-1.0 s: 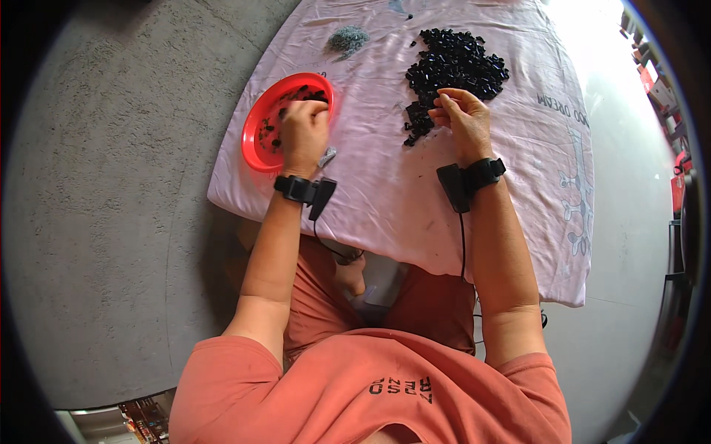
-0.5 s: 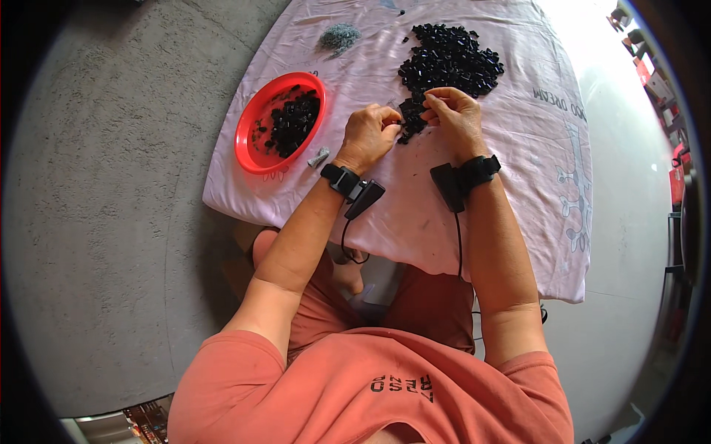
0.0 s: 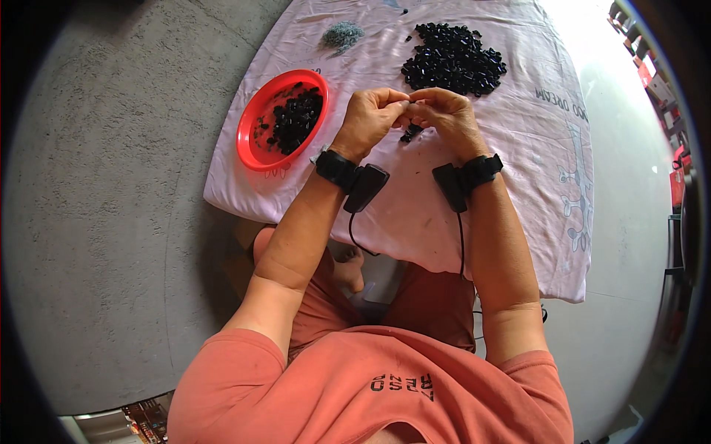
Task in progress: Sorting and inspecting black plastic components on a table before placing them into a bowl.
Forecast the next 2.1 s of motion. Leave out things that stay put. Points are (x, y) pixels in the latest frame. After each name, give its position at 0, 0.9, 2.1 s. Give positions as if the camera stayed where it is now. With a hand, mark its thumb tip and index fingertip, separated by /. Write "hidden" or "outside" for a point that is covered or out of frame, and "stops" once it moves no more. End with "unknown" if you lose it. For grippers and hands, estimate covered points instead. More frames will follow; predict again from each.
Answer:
left hand: (406, 103)/(412, 102) (378, 110)/(376, 108) (407, 99)/(409, 98)
right hand: (413, 104)/(409, 100) (433, 92)/(428, 87) (416, 104)/(409, 103)

